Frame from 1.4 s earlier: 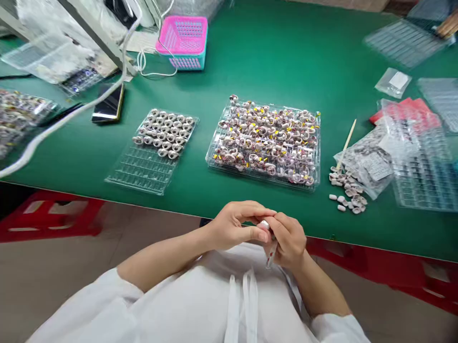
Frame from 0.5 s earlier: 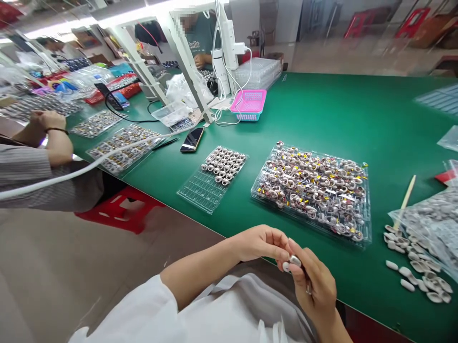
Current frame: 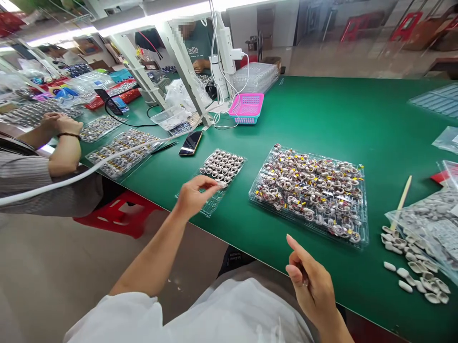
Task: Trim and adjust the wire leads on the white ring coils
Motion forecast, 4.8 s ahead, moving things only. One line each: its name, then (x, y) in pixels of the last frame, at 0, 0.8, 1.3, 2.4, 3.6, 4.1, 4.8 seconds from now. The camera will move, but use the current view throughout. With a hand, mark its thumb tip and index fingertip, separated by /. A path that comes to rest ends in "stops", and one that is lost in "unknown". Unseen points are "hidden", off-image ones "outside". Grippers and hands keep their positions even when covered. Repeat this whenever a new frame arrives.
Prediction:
metal tweezers: (304, 276) (323, 276) (339, 275) (328, 256) (320, 262) (327, 276) (327, 275)
left hand: (220, 187)/(218, 186) (266, 205)/(273, 199) (316, 222)/(315, 221) (307, 265)/(308, 253) (308, 260)/(306, 252) (308, 260)/(308, 255) (307, 259)/(311, 255)
right hand: (291, 265)/(289, 238) (308, 262)/(300, 251) (325, 263)/(324, 247) (315, 259)/(312, 249) (310, 261)/(307, 257) (308, 265)/(307, 257) (308, 262)/(307, 254)

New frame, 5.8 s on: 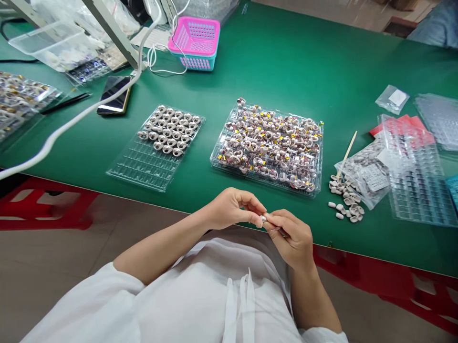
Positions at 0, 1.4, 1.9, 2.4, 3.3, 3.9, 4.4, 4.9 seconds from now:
white ring coil: (263, 219) (271, 211) (266, 227) (271, 211) (270, 205) (269, 198) (268, 203) (265, 208)
metal tweezers: (281, 231) (289, 222) (286, 219) (283, 217) (290, 210) (289, 204) (289, 207) (289, 215)
left hand: (265, 225)/(264, 214) (268, 234)/(271, 231) (271, 231)/(269, 228) (278, 212)/(277, 208) (279, 206)/(275, 201) (276, 198)/(274, 196) (275, 206)/(272, 201) (269, 208)/(272, 203)
right hand: (267, 225)/(262, 221) (277, 215)/(274, 208) (273, 223)/(262, 218) (275, 219)/(276, 213) (274, 210)/(272, 209) (275, 205)/(272, 204) (275, 206)/(274, 205) (273, 211)/(271, 209)

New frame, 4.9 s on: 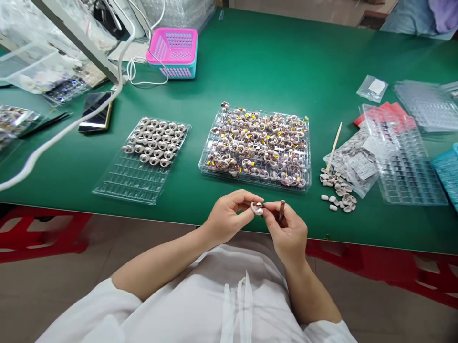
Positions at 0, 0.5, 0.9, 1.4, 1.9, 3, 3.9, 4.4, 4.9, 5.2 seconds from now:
metal tweezers: (281, 213) (281, 216) (276, 217) (271, 215) (269, 215) (273, 210) (270, 202) (268, 203) (269, 205) (266, 201)
left hand: (260, 208)/(263, 203) (265, 208)/(265, 205) (264, 214)/(262, 212) (263, 214)/(261, 213) (262, 218)/(258, 218) (267, 216)/(261, 211) (256, 212)/(260, 208) (257, 213)/(259, 209) stops
right hand: (265, 211)/(264, 209) (266, 213)/(264, 212) (264, 219)/(261, 214) (262, 217)/(258, 214) (260, 219)/(255, 215) (263, 216)/(264, 219) (261, 208)/(261, 209) (260, 207)/(259, 211) (261, 210)/(258, 212) (259, 206)/(258, 210)

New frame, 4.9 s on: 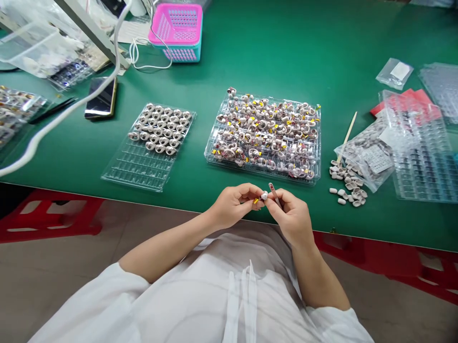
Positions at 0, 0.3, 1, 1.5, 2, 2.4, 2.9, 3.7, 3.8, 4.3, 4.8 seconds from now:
white ring coil: (263, 196) (262, 196) (261, 193) (258, 191) (258, 196) (258, 196) (258, 197) (258, 206) (257, 205) (257, 196) (259, 196)
metal tweezers: (276, 196) (273, 192) (272, 190) (272, 202) (259, 210) (265, 206) (261, 210) (260, 225) (262, 226) (297, 210) (321, 216)
left hand: (262, 204)/(263, 199) (262, 204)/(262, 200) (261, 202)/(261, 198) (262, 199)/(258, 193) (262, 202)/(259, 196) (262, 203)/(259, 197) (261, 204)/(259, 198) (258, 211)/(259, 207) (260, 209)/(260, 206) (263, 196)/(263, 193) (261, 197)/(263, 194)
right hand: (267, 200)/(264, 202) (265, 197)/(264, 201) (262, 196)/(263, 199) (265, 202)/(258, 200) (264, 209)/(254, 202) (266, 207)/(256, 202) (265, 208)/(256, 203) (266, 219)/(251, 217) (267, 219)/(254, 216) (288, 206)/(281, 198) (303, 210)/(296, 205)

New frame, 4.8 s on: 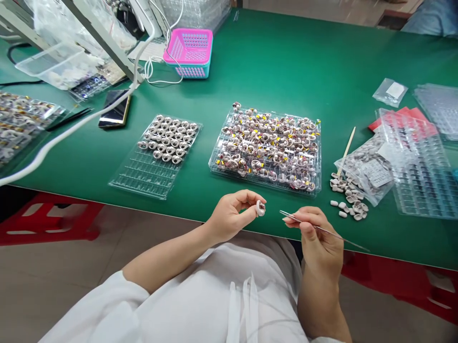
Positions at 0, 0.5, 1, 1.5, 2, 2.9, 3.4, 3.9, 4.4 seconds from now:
white ring coil: (260, 208) (262, 210) (262, 210) (262, 213) (264, 213) (265, 213) (267, 212) (268, 212) (270, 218)
metal tweezers: (322, 230) (307, 235) (305, 234) (304, 235) (306, 233) (288, 217) (290, 215) stops
left hand: (263, 209)/(265, 206) (264, 210)/(266, 207) (265, 211)/(266, 206) (266, 213)/(267, 209) (265, 213)/(268, 212) (269, 212)/(272, 209) (270, 214)/(273, 204) (270, 213)/(275, 203) (271, 219)/(276, 210)
right hand: (304, 223)/(297, 217) (288, 228)/(286, 220) (286, 226)/(283, 219) (284, 230)/(282, 224) (286, 229)/(283, 223) (267, 218)/(269, 211) (270, 212)/(271, 210) (270, 212)/(273, 210) (272, 214)/(274, 215)

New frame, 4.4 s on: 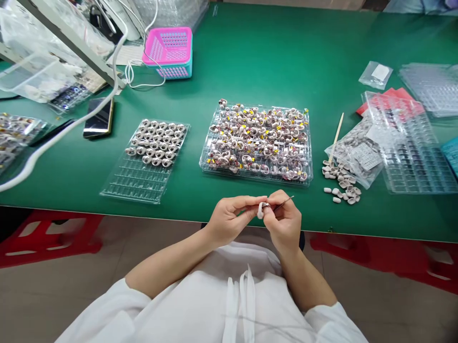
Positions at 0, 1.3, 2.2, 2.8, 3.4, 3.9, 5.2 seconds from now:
white ring coil: (263, 210) (256, 201) (258, 200) (259, 206) (258, 213) (259, 215) (260, 201)
metal tweezers: (283, 203) (280, 199) (276, 204) (276, 205) (278, 209) (275, 216) (271, 229)
left hand: (263, 210)/(268, 202) (259, 200)/(262, 195) (258, 202)/(262, 196) (255, 205)/(264, 199) (258, 211)/(264, 208) (257, 215)/(260, 212) (263, 201)/(262, 199)
right hand: (265, 206)/(267, 207) (266, 206)/(261, 197) (260, 205)/(258, 208) (262, 207)/(261, 211) (262, 213)/(265, 213) (264, 215)/(261, 213) (266, 218)/(264, 203)

